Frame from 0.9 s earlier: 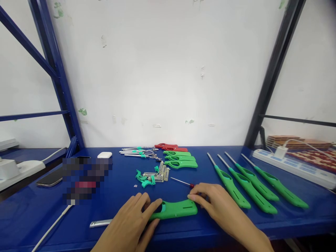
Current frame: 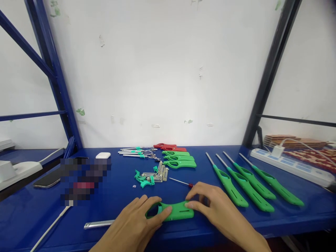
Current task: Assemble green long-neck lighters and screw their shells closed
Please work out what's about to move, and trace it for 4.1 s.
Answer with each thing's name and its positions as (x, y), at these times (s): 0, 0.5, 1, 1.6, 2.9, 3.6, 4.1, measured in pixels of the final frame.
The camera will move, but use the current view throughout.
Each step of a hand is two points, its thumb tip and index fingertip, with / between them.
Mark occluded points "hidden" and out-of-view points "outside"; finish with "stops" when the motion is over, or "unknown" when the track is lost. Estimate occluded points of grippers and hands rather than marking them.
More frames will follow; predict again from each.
green long-neck lighter: (163, 209) (163, 210) (160, 215) (159, 212) (160, 215) stops
left hand: (150, 219)/(172, 208) (148, 218)/(171, 206) (153, 218)/(165, 205) (149, 216)/(163, 200) (152, 221)/(174, 210) stops
right hand: (185, 199)/(187, 202) (193, 200)/(193, 202) (194, 193)/(195, 197) (190, 190)/(180, 190) (181, 207)/(182, 212) (184, 213)/(188, 230) (183, 211)/(186, 227)

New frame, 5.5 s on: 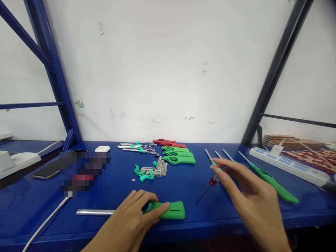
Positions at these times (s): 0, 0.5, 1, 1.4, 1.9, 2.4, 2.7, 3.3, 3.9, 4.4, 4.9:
small screwdriver with red and blue handle: (212, 183) (191, 185) (191, 185) (186, 186) stops
right hand: (215, 171)/(212, 163) (195, 175)/(188, 166) (194, 175)/(187, 165) (186, 176)/(181, 170) (186, 179)/(178, 169) (185, 179)/(179, 167) (187, 178)/(184, 164) (187, 178)/(182, 168) (186, 183)/(181, 172) (189, 180)/(180, 166) (185, 181)/(181, 170)

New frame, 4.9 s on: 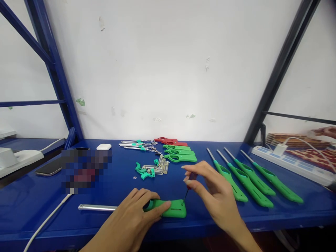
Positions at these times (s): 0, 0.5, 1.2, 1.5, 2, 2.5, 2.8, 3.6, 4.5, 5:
green long-neck lighter: (159, 204) (158, 205) (159, 205) (159, 205) (158, 204) (165, 209) (174, 207) (204, 181) (212, 177) (214, 177)
small screwdriver with red and blue handle: (189, 185) (189, 185) (191, 185) (194, 186) (187, 174) stops
left hand: (146, 213)/(172, 204) (146, 212)/(172, 202) (147, 211)/(172, 203) (146, 211)/(171, 202) (147, 211)/(171, 203) (154, 212)/(166, 203) (150, 205)/(162, 197) (141, 197)/(155, 190) (144, 203)/(156, 196) (143, 203)/(155, 197)
right hand: (186, 180)/(182, 168) (191, 179)/(182, 166) (192, 175)/(184, 168) (197, 177)/(189, 176) (190, 180)/(188, 182) (174, 219)/(163, 204) (196, 217)/(186, 204) (208, 190)/(212, 197) (205, 180)/(205, 174) (195, 173)/(190, 168)

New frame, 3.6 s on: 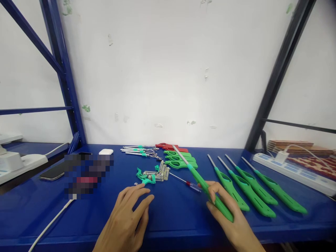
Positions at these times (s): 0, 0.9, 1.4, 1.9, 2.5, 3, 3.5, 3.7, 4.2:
green long-neck lighter: (205, 188) (213, 184) (214, 184) stops
green lighter shell half, hollow inner side: hidden hidden hidden hidden (177, 167) (174, 198) (174, 198) (174, 198) (171, 198)
green lighter shell half, smooth cover: (180, 165) (180, 165) (180, 165) (181, 164) (181, 167) (177, 174) (187, 171) (190, 170) (190, 170)
left hand: (143, 203)/(156, 197) (145, 209)/(157, 202) (144, 210)/(156, 204) (144, 210)/(157, 203) (144, 209)/(157, 200) (144, 209)/(156, 193) (150, 156)/(151, 149) (149, 159)/(151, 152) (138, 143)/(142, 140)
right hand: (209, 198)/(213, 205) (206, 187)/(207, 181) (196, 180)/(191, 175) (186, 168)/(184, 161) (185, 176)/(184, 172) (179, 180)/(183, 178) unknown

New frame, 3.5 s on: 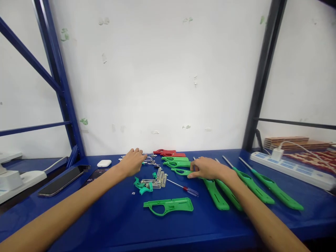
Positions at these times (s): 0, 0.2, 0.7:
left hand: (147, 164)/(149, 156) (147, 167)/(149, 159) (135, 152)/(139, 149)

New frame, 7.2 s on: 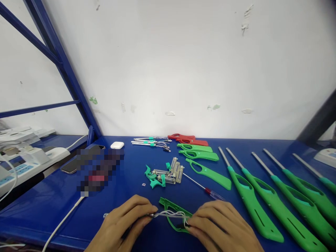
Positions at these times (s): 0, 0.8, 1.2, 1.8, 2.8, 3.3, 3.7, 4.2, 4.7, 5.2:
metal nozzle tube with teal collar and wires: (155, 214) (159, 209) (159, 209) (151, 204) (156, 207) (155, 207) (155, 207) (153, 206) (129, 201) (126, 200)
teal plastic trigger: hidden hidden hidden hidden hidden (150, 181) (157, 178) (174, 199) (178, 209) (179, 212)
teal plastic trigger: (156, 183) (156, 183) (156, 183) (156, 183) (156, 183) (156, 185) (180, 192) stops
left hand: (146, 214)/(160, 210) (151, 210)/(166, 204) (151, 209)/(166, 204) (144, 208)/(169, 203) (147, 208)/(166, 198) (155, 183)/(158, 183) (153, 180)/(153, 181) (176, 199)/(179, 198) (183, 212)/(186, 214) (173, 209)/(178, 217)

